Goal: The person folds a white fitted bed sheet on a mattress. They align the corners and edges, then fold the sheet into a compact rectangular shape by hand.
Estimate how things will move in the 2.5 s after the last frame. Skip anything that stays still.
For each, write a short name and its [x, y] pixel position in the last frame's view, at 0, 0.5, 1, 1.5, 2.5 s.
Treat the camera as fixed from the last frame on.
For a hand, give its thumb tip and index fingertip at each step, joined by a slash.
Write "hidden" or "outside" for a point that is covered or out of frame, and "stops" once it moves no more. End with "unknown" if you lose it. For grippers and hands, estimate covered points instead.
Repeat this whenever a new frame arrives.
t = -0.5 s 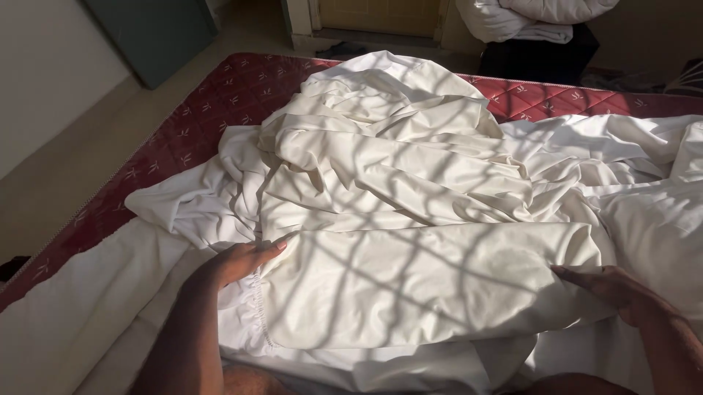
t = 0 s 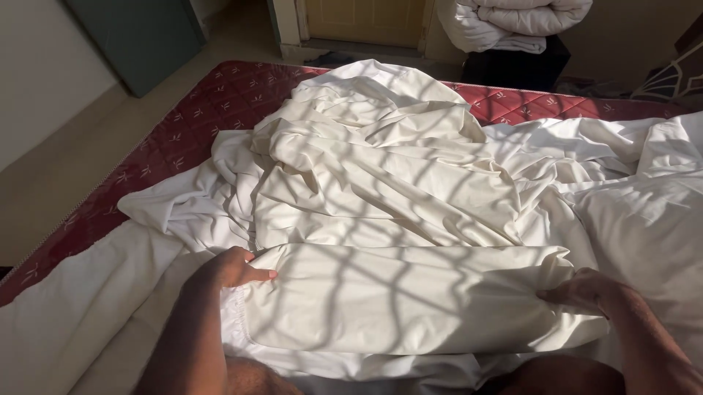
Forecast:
white fitted bed sheet: [401, 225] [397, 228] [395, 219] [397, 212] [406, 207]
left hand: [273, 279]/[251, 263] [290, 266]/[264, 261] [282, 215]/[267, 226] [267, 209]/[255, 214] [356, 204]/[354, 188]
right hand: [540, 299]/[561, 300] [550, 295]/[582, 291] [517, 202]/[522, 218] [534, 188]/[537, 195] [509, 203]/[518, 202]

